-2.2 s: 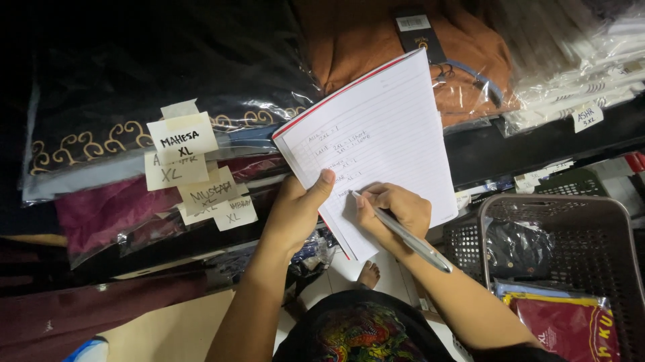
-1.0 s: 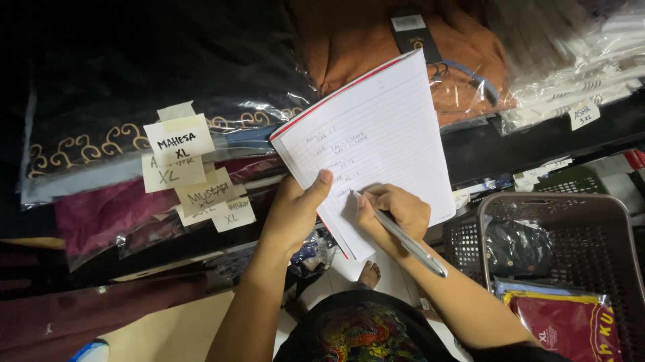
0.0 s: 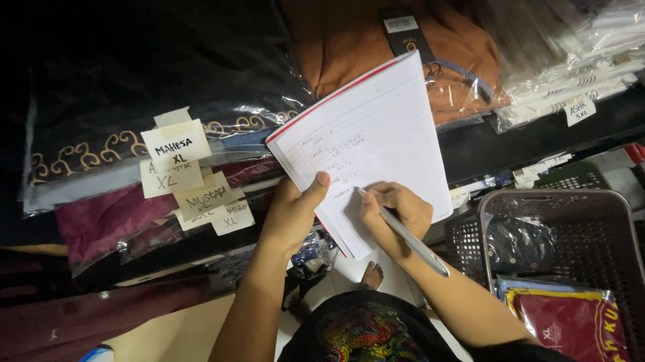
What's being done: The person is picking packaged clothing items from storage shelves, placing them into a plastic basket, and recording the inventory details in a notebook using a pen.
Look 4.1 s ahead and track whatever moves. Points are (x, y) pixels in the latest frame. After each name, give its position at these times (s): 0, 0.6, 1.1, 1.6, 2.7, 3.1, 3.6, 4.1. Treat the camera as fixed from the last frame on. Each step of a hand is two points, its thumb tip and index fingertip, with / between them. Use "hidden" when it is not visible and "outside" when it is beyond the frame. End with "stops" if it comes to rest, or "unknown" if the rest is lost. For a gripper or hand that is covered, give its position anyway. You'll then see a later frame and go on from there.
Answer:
left hand: (332, 162)/(334, 162) (320, 155)/(327, 160) (344, 179)/(334, 162) (341, 171)/(335, 157) stops
right hand: (360, 192)/(371, 207) (363, 192)/(375, 203) (359, 195)/(365, 193) (361, 192)/(370, 198) (354, 196)/(364, 204) stops

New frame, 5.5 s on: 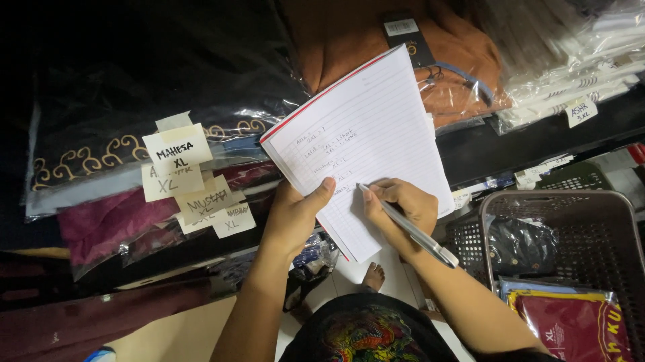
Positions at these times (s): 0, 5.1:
white lined notebook with red edge: (361, 151) (351, 185)
silver pen: (408, 226) (487, 310)
black garment in clear plastic bag: (523, 247) (479, 257)
left hand: (339, 174)/(335, 158) (321, 193)/(311, 157)
right hand: (362, 192)/(373, 204) (485, 311)/(503, 281)

